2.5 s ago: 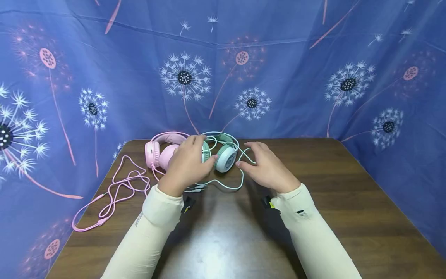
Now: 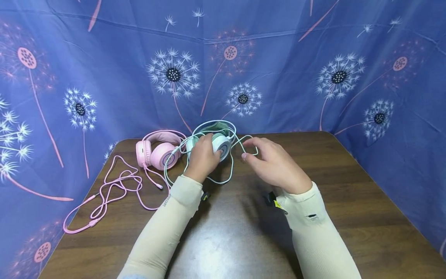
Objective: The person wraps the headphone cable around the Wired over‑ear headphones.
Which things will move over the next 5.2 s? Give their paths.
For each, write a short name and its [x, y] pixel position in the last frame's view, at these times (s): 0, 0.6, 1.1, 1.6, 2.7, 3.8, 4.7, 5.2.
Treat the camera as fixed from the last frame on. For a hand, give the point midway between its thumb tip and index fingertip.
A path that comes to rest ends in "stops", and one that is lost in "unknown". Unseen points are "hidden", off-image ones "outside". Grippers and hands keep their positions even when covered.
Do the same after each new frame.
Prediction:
mint green wired headphones: [212, 140] [217, 127] [226, 122] [232, 119] [243, 134] [232, 184] [208, 156] [186, 145]
left hand: [221, 143] [225, 134] [232, 136] [236, 140] [251, 164] [212, 148] [176, 126] [138, 117]
right hand: [247, 150] [257, 135] [270, 121] [267, 121] [270, 126] [252, 165] [282, 140] [316, 136]

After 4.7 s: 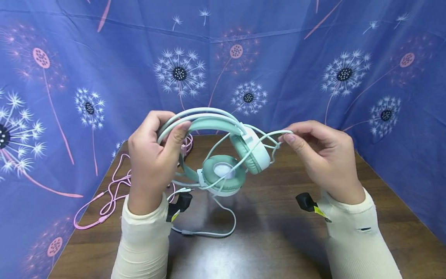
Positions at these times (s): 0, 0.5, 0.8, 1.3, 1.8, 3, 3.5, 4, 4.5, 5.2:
mint green wired headphones: [217, 151] [196, 142] [194, 138] [197, 146] [208, 153] [166, 112] [166, 109] [164, 114] [166, 117] [197, 149]
left hand: [187, 122] [151, 113] [136, 111] [147, 113] [134, 113] [102, 104] [90, 105] [102, 105] [118, 102] [166, 113]
right hand: [290, 136] [323, 132] [311, 146] [252, 157] [246, 159] [288, 176] [287, 166] [212, 185] [230, 167] [266, 114]

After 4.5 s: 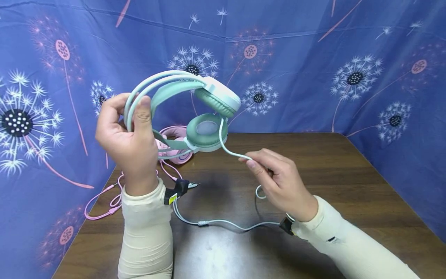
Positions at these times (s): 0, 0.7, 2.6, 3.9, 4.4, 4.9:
mint green wired headphones: [190, 111] [219, 143] [245, 151] [226, 131] [215, 124] [222, 127]
left hand: [146, 94] [188, 107] [187, 101] [173, 95] [175, 95] [195, 99]
right hand: [248, 163] [290, 111] unknown

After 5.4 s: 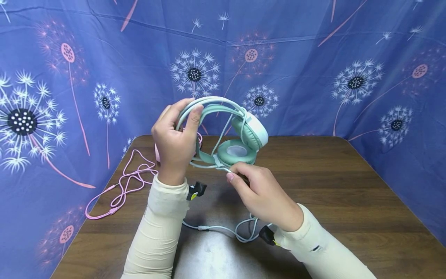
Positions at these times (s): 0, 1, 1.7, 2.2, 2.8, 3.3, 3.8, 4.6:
mint green wired headphones: [224, 133] [240, 150] [237, 159] [242, 168] [247, 175] [249, 177] [253, 190] [260, 201]
left hand: [201, 101] [215, 108] [222, 116] [229, 125] [232, 129] [232, 133] [229, 146] [232, 146]
right hand: [233, 181] [259, 176] [271, 175] [278, 170] [288, 163] [299, 163] [303, 167] [292, 184]

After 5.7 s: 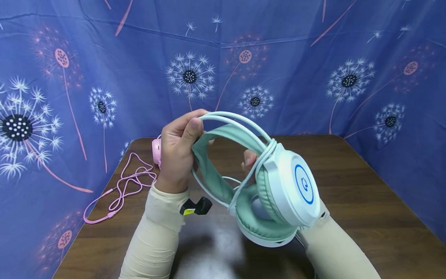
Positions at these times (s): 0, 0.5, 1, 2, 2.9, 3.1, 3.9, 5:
mint green wired headphones: [256, 181] [257, 170] [240, 138] [218, 121] [199, 116] [199, 118] [220, 133] [239, 152]
left hand: [208, 116] [202, 109] [180, 101] [156, 99] [150, 97] [155, 96] [183, 100] [217, 113]

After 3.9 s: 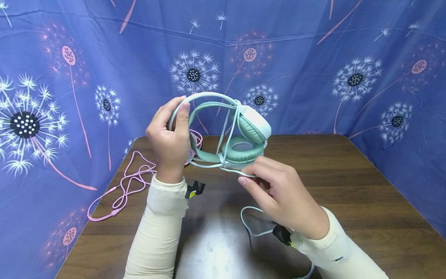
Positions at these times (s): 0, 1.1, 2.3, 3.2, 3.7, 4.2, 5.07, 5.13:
mint green wired headphones: [225, 132] [244, 151] [253, 178] [253, 202] [269, 220] [275, 194] [263, 159] [261, 151]
left hand: [188, 98] [222, 111] [249, 146] [241, 163] [238, 160] [227, 124] [184, 107] [182, 104]
right hand: [245, 184] [261, 174] [303, 147] [295, 182] [301, 199] [274, 169] unknown

